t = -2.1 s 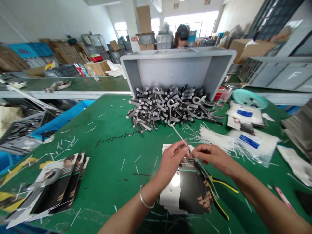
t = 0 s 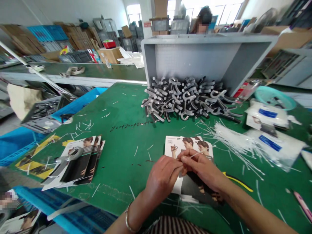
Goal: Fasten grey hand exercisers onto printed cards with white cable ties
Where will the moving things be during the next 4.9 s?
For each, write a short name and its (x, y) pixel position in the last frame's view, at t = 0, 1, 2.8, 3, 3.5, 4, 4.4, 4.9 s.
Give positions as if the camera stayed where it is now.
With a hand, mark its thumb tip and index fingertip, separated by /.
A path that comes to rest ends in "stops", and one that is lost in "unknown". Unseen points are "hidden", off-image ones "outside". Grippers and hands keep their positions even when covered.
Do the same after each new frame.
printed backing card: (184, 162) (177, 166) (177, 165) (174, 167) (182, 162) (188, 165) (188, 170) (186, 172)
white cable tie: (186, 161) (177, 157) (174, 163) (181, 159) hidden hidden hidden hidden
white cable tie: hidden hidden hidden hidden hidden (230, 140) (183, 149) (185, 155)
left hand: (180, 167)/(184, 167) (159, 161)/(160, 159) (163, 157)/(164, 155) (163, 162)/(163, 157) (173, 162)/(172, 156) (168, 160)/(171, 154) (169, 155)/(173, 152) (165, 158)/(166, 153)
right hand: (183, 156)/(181, 160) (178, 154)/(176, 156) (174, 161)/(173, 162) (187, 155)/(184, 157) (217, 146)/(218, 146) (232, 131)/(230, 131) (184, 147)/(180, 145) (185, 154)/(177, 150)

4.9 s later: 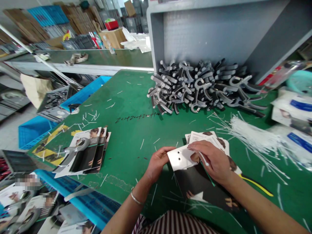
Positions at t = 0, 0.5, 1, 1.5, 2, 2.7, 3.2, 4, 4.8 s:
printed backing card: (196, 170) (198, 171) (197, 170) (196, 170) (198, 170) (198, 172) (199, 169) (207, 163) (204, 165)
white cable tie: (199, 155) (197, 164) (197, 161) (202, 158) (187, 149) (181, 150) (179, 156) (190, 169) hidden
left hand: (174, 155)/(175, 149) (177, 157)/(176, 149) (178, 158)/(175, 142) (178, 157)/(175, 142) (174, 170)/(175, 170) (176, 161)/(178, 155) (181, 161)/(175, 150) (183, 166)/(177, 160) (199, 143)/(201, 131)
right hand: (198, 153)/(189, 149) (195, 163)/(187, 159) (195, 161)/(188, 157) (197, 157)/(190, 152) (186, 147)/(184, 148) (187, 149)/(181, 151) (181, 158)/(180, 157) (227, 107)/(225, 105) (249, 157)/(233, 157)

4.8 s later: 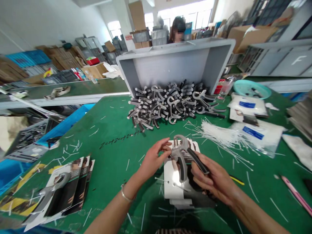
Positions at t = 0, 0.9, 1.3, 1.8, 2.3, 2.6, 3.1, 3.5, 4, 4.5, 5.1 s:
grey hand exerciser: (185, 158) (181, 171) (181, 171) (179, 169) (178, 170) (178, 170) (177, 171) (178, 167) (175, 172) (175, 174) (181, 170)
white cable tie: hidden hidden hidden hidden hidden hidden hidden hidden hidden (165, 186) (175, 186)
left hand: (169, 152)/(170, 141) (178, 158)/(181, 154) (181, 161)/(182, 159) (179, 163)/(181, 162) (179, 164)/(182, 162) (179, 164)/(181, 162) (177, 163)/(178, 165) (182, 184)/(183, 188) (172, 193)/(168, 185) (169, 187)/(172, 185) (176, 188)/(177, 186)
right hand: (200, 155)/(192, 158) (186, 178)/(184, 178) (188, 181)/(181, 174) (182, 166)/(182, 170) (180, 171)/(180, 174) (181, 171)/(180, 174) (181, 166)/(178, 162) (181, 165)/(179, 162) (180, 191)/(180, 191) (179, 188)/(180, 191) (186, 186)/(189, 190)

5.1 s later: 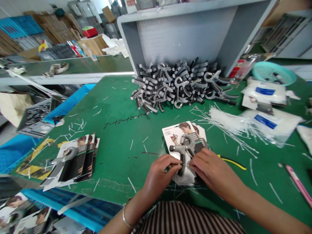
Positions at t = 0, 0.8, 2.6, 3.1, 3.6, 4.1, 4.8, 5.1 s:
printed backing card: (184, 153) (184, 153) (178, 149) (184, 150) (168, 144) (179, 148) stops
grey hand exerciser: (186, 151) (185, 148) (178, 150) (184, 152) (168, 146) (178, 148) stops
yellow and black cutting pliers: (227, 161) (227, 161) (227, 161) (237, 174) (219, 163) (211, 169) (211, 163) (217, 165)
white cable tie: (179, 165) (178, 165) (168, 161) (175, 164) (162, 165) (175, 172) (176, 171) (179, 171)
left hand: (180, 167)/(182, 165) (177, 165)/(178, 168) (161, 154)/(162, 150) (173, 153)/(169, 145) (165, 149)/(158, 138) (175, 150)/(171, 132) (177, 149)/(174, 132) (180, 148)/(178, 131)
right hand: (191, 166)/(193, 170) (182, 167)/(184, 168) (227, 183)/(229, 160) (244, 187)/(232, 180) (226, 180)/(202, 159) (225, 183)/(199, 171) (222, 177)/(206, 174) (232, 182)/(212, 177)

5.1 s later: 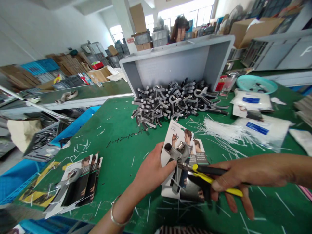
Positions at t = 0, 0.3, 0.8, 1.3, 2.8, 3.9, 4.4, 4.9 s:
printed backing card: (177, 161) (179, 161) (173, 161) (159, 141) (70, 182) stops
printed backing card: (193, 169) (193, 169) (193, 169) (193, 169) (193, 169) (184, 168) stops
grey hand exerciser: (177, 161) (179, 162) (174, 163) (158, 143) (65, 182) stops
yellow and black cutting pliers: (204, 174) (206, 175) (195, 172) (178, 186) (215, 164) (215, 158) stops
white cable tie: hidden hidden hidden hidden hidden (216, 139) (191, 140) (176, 134)
left hand: (175, 161)/(172, 145) (177, 162)/(175, 144) (171, 161)/(167, 151) (152, 150)/(150, 144) (61, 180)/(53, 184) (181, 163)/(174, 154) (182, 157)/(187, 149) (163, 145)/(164, 144)
right hand: (219, 190)/(204, 188) (216, 186)/(210, 194) (204, 183)/(196, 177) (193, 205)/(167, 195) (213, 172)/(212, 159) (216, 142)/(217, 144) (201, 141)/(203, 142) (193, 135)/(192, 134)

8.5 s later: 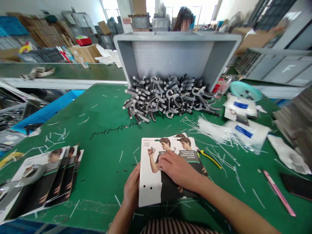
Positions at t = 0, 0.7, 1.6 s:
printed backing card: (160, 170) (165, 161) (177, 163)
left hand: (148, 168)/(149, 160) (154, 169)/(156, 160) (156, 152)/(160, 150)
right hand: (160, 167)/(159, 168) (202, 138)/(204, 140) (171, 142)/(168, 140)

